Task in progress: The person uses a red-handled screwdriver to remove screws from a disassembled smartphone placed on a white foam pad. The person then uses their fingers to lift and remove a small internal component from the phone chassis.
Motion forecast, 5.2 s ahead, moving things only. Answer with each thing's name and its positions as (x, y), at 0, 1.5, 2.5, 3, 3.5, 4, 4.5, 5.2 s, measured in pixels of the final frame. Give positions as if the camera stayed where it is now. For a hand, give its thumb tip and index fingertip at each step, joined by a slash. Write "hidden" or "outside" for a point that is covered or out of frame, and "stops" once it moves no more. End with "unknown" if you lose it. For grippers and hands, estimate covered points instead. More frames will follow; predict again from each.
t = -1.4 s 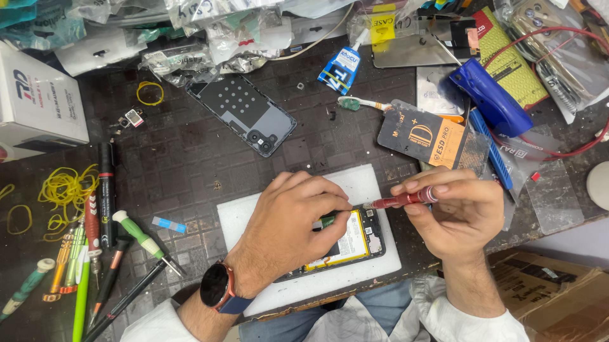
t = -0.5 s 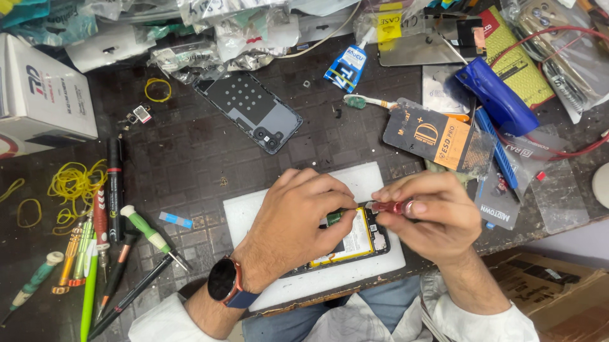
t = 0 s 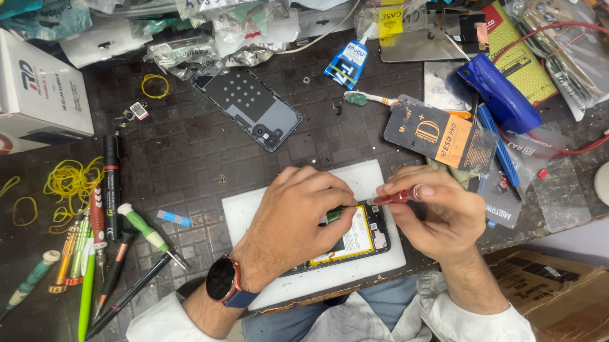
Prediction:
red-handled precision screwdriver: (396, 198) (400, 196) (405, 198) (406, 200) (405, 199) (412, 196) (410, 195) (415, 189)
right hand: (389, 201)/(421, 183) (397, 203)/(435, 186) (397, 205)/(434, 189) (391, 205)/(445, 188) (407, 199)/(445, 190) (411, 198)/(457, 182) (410, 193)/(456, 174) (415, 187)/(458, 173)

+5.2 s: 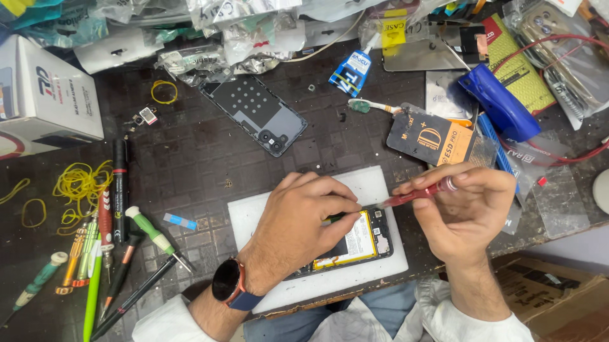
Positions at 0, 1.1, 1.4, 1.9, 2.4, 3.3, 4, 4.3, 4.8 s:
red-handled precision screwdriver: (417, 194) (373, 210) (371, 207) (364, 209) (362, 202) (382, 204) (379, 207) (383, 213) (462, 199)
left hand: (355, 220)/(356, 214) (354, 214)/(351, 208) (353, 214)/(351, 209) (352, 218)/(352, 211) (351, 215)/(350, 208) (353, 215)/(349, 208) (364, 222)/(363, 212) (361, 220)/(356, 214) (353, 208)/(345, 211)
right hand: (417, 192)/(459, 179) (375, 217)/(382, 209) (375, 215)/(386, 207) (368, 222)/(375, 205) (370, 213)/(374, 199) (383, 216)/(384, 202) (370, 217)/(369, 206) (371, 219)/(367, 210) (453, 209)/(459, 198)

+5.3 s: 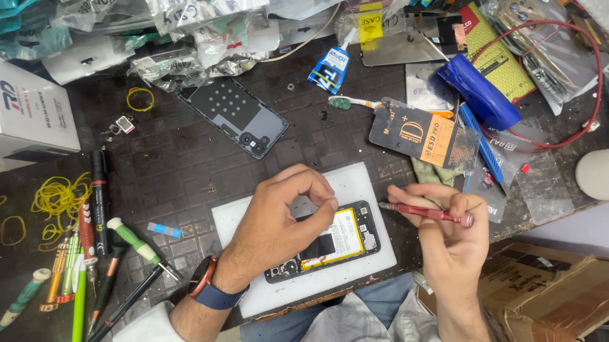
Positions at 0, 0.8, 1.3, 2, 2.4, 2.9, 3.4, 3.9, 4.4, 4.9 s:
red-handled precision screwdriver: (428, 213) (430, 259) (427, 260) (407, 260) (410, 262) (415, 265) (415, 263) (410, 266) (412, 266) (414, 262)
right hand: (428, 219)/(449, 213) (409, 258)/(461, 245) (407, 257)/(452, 247) (405, 264)/(419, 257) (400, 269)/(399, 264) (415, 264)/(437, 256) (416, 267)/(447, 266) (407, 266)/(440, 262) (391, 270)/(435, 266) (404, 264)/(449, 260)

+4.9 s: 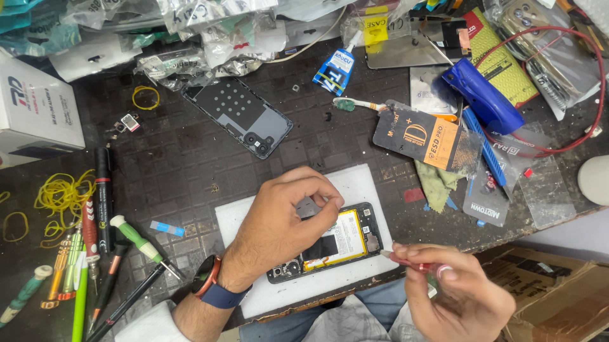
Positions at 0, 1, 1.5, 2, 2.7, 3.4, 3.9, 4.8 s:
red-handled precision screwdriver: (417, 265) (417, 268) (413, 272) (422, 265) (433, 239) (430, 232) (434, 231) (396, 259)
left hand: (338, 206)/(338, 204) (338, 207)/(337, 203) (337, 209)/(338, 205) (338, 212)/(341, 206) (342, 227)/(344, 219) (343, 230)/(346, 221) stops
right hand: (407, 267)/(453, 263) (396, 267)/(443, 263) (393, 272)/(453, 281) (407, 266)/(465, 269) (429, 241)/(477, 229) (431, 231)/(472, 211) (431, 230)/(475, 218) (375, 258)/(381, 243)

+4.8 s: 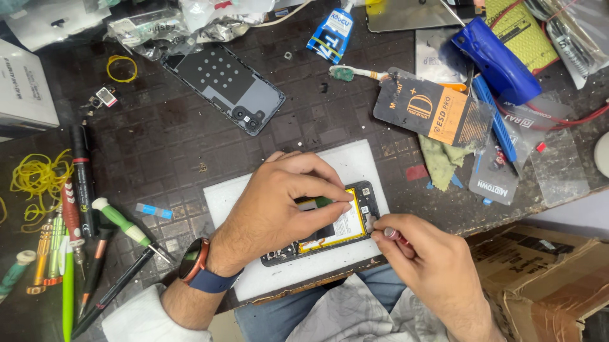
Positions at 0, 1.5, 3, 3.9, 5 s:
red-handled precision screwdriver: (398, 239) (428, 212) (418, 209) (399, 211) (421, 189)
left hand: (342, 213)/(346, 202) (341, 211)/(345, 202) (236, 109)/(237, 90) (315, 182)/(324, 172) (284, 146)/(277, 134)
right hand: (377, 238)/(383, 223) (413, 216)/(417, 212) (404, 210)/(405, 195) (389, 198)/(397, 191) (406, 203)/(399, 193)

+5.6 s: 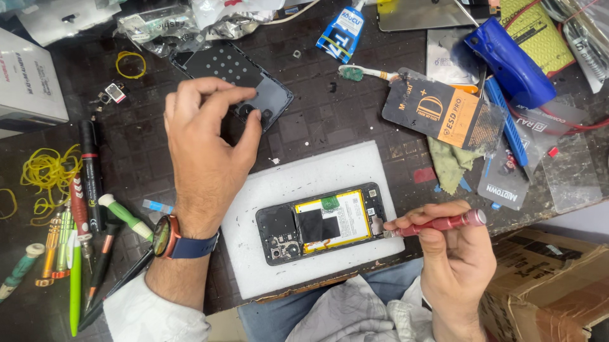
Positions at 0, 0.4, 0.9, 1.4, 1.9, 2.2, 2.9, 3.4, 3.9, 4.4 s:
red-handled precision screwdriver: (438, 224) (436, 225) (433, 225) (416, 256) (402, 252) (413, 254) (391, 243) (391, 250) (394, 247) (396, 251)
left hand: (255, 116)/(250, 97) (257, 114)/(248, 104) (259, 115)/(250, 103) (259, 114)/(252, 112) (260, 118)/(253, 108) (259, 118)/(252, 109) (258, 123)/(252, 114) (263, 122)/(256, 113) stops
right hand: (427, 227)/(427, 212) (421, 226)/(427, 213) (415, 225)/(434, 214) (386, 246)/(413, 234) (398, 255)/(420, 246) (401, 252)/(420, 250) (391, 261)/(401, 237) (410, 278)/(403, 269) (418, 266)/(401, 249) (404, 275)/(401, 260)

